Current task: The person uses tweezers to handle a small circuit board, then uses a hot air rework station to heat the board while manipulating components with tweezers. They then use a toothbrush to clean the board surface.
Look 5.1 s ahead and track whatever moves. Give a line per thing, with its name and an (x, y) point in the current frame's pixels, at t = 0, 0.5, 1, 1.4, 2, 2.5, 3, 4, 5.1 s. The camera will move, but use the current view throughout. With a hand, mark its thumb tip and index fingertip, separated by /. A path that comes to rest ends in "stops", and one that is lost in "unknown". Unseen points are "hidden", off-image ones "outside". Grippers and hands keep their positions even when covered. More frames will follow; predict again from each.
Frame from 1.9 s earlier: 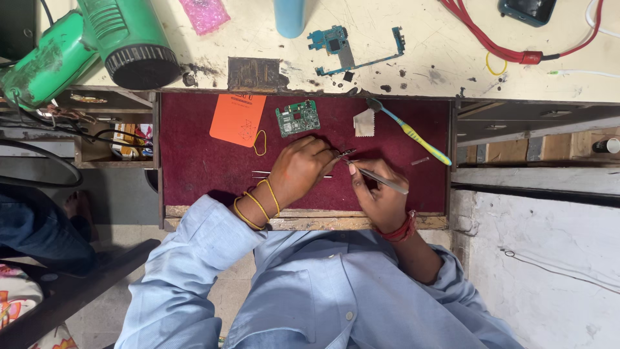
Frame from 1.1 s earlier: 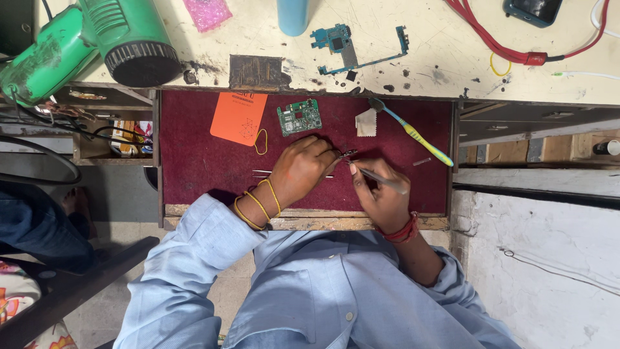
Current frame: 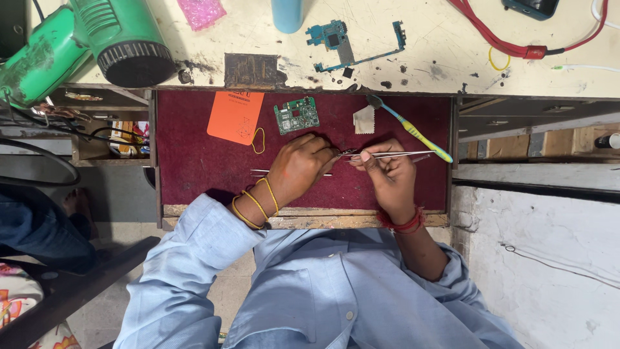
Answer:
steel tweezers: (388, 154) (388, 160) (379, 164) (384, 159) (389, 155) (387, 164) (376, 166) (382, 148) (385, 154)
right hand: (365, 154)/(368, 152) (361, 158)/(363, 157) (352, 161)/(356, 160) (352, 158)/(354, 156) (364, 154)/(364, 153) (357, 160)/(361, 159) (351, 164)/(356, 163) (362, 151)/(358, 151) (355, 154)/(356, 153)

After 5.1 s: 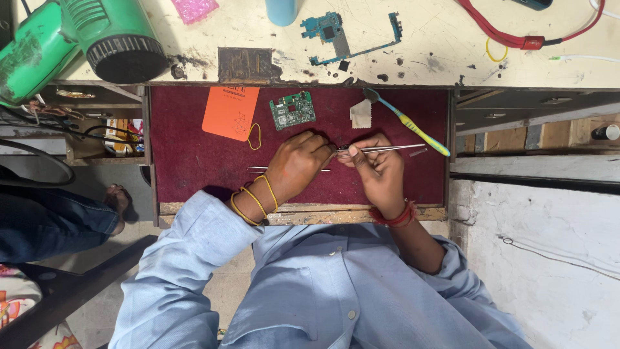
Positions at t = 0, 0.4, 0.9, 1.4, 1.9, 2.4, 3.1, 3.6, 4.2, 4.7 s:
steel tweezers: (383, 148) (380, 144) (385, 147) (388, 160) (379, 163) (383, 147) (385, 158) (382, 146) (376, 192) (379, 193)
left hand: (329, 159)/(330, 151) (332, 159)/(332, 149) (332, 157)/(332, 147) (333, 157)/(332, 148) (328, 160)/(330, 150) (331, 159)/(332, 149) (333, 157)/(333, 148) (329, 159)/(331, 150) (322, 150)/(333, 137) (324, 153)/(334, 136)
right hand: (352, 149)/(353, 148) (358, 146)/(356, 145) (360, 147)/(359, 146) (357, 154)/(361, 153) (347, 158)/(352, 157) (360, 149)/(357, 147) (353, 155)/(356, 154) (360, 148)/(358, 147) (355, 179)/(346, 168) (355, 181)/(347, 171)

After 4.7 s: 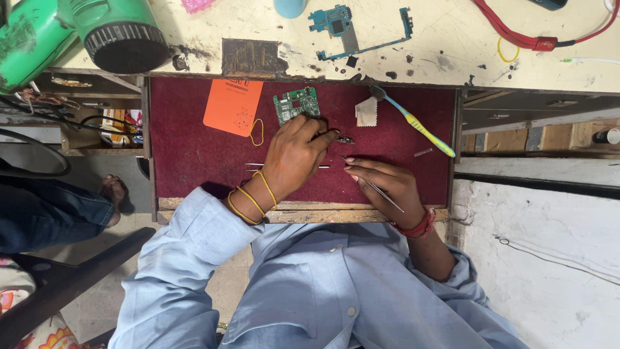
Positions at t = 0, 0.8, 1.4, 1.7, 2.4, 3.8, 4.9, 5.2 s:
steel tweezers: (381, 192) (367, 151) (358, 138) (356, 140) (354, 141) (361, 131) (355, 132) (365, 121)
left hand: (326, 150)/(337, 133) (321, 144)/(321, 127) (323, 148)/(317, 128) (324, 151)/(318, 134) (314, 128)/(307, 115) (321, 153)/(316, 129) (321, 148)/(314, 134) (320, 148)/(314, 132)
right hand: (357, 179)/(349, 169) (352, 162)/(360, 141) (346, 147)/(349, 129) (347, 150)/(347, 128) (345, 148)/(347, 133) (360, 137)/(360, 121) (356, 138)/(360, 129) (368, 126)/(374, 119)

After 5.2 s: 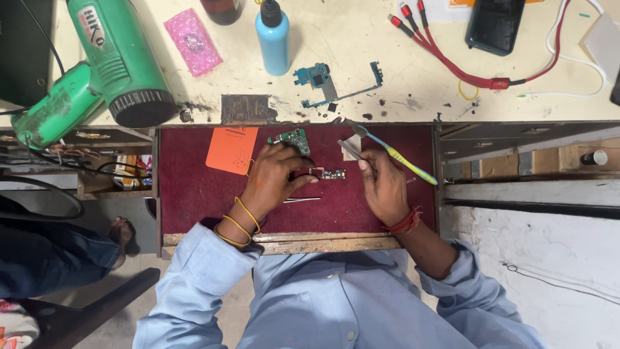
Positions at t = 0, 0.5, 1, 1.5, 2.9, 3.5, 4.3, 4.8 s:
steel tweezers: (356, 155) (352, 164) (351, 165) (352, 165) (353, 165) (354, 165) (366, 170) (366, 170)
left hand: (315, 182)/(310, 168) (302, 160)/(294, 143) (295, 161)/(280, 134) (293, 160)/(278, 134) (292, 156)/(285, 132) (291, 152)/(286, 134) (297, 155)/(289, 136) (297, 155)/(287, 139)
right hand: (359, 160)/(364, 153) (348, 170)/(352, 160) (347, 171)/(350, 161) (348, 171)/(352, 161) (351, 171)/(355, 170) (356, 169)/(358, 167) unknown

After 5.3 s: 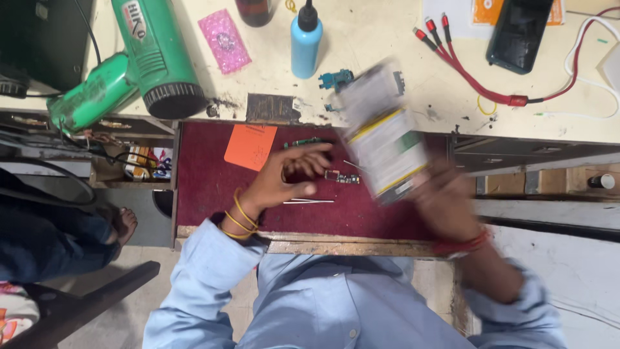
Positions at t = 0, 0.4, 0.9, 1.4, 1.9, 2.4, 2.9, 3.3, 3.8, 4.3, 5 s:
green phone motherboard: (304, 147) (304, 147) (311, 148) (371, 146) (334, 169) (337, 170) (332, 170) (331, 169) (329, 165) (332, 165) (357, 154)
opened phone body with battery: (382, 134) (282, 204) (307, 202) (326, 204) (326, 206) (328, 206) (328, 205) (328, 203) (326, 202) (327, 206) (291, 200)
left hand: (317, 187)/(323, 147) (279, 203)/(312, 170) (307, 200)/(320, 173) (332, 189)/(332, 153) (333, 192)/(335, 152) (334, 194)/(337, 153) (332, 187)/(336, 156) (329, 183)/(334, 154) (320, 169)/(327, 148) (323, 176)/(329, 150) (298, 176)/(305, 149)
right hand: (421, 173)/(419, 169) (345, 192)/(340, 174) (330, 163)/(316, 132) (383, 155)/(386, 139) (345, 169)/(344, 155) (350, 170)/(348, 159) (347, 172)/(345, 154) (345, 169)/(344, 153) (353, 181)/(344, 151) (355, 169)/(351, 151) (373, 153)/(373, 139)

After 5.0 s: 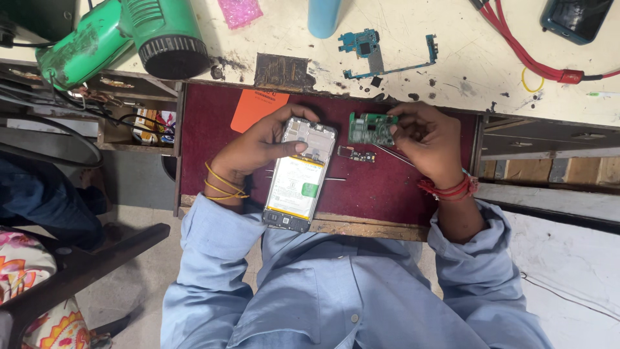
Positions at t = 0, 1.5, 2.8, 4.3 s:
small narrow black circuit board: (357, 154) (374, 161) (380, 173) (380, 173)
green phone motherboard: (373, 129) (368, 127) (365, 141) (334, 151)
opened phone body with battery: (299, 174) (321, 171) (321, 174) (323, 189)
left hand: (308, 150)/(317, 120) (321, 149)/(329, 116) (322, 156)/(332, 119) (327, 173)/(342, 135)
right hand: (391, 129)/(392, 113) (373, 168)/(367, 148) (376, 145)/(373, 127) (343, 141)/(344, 134)

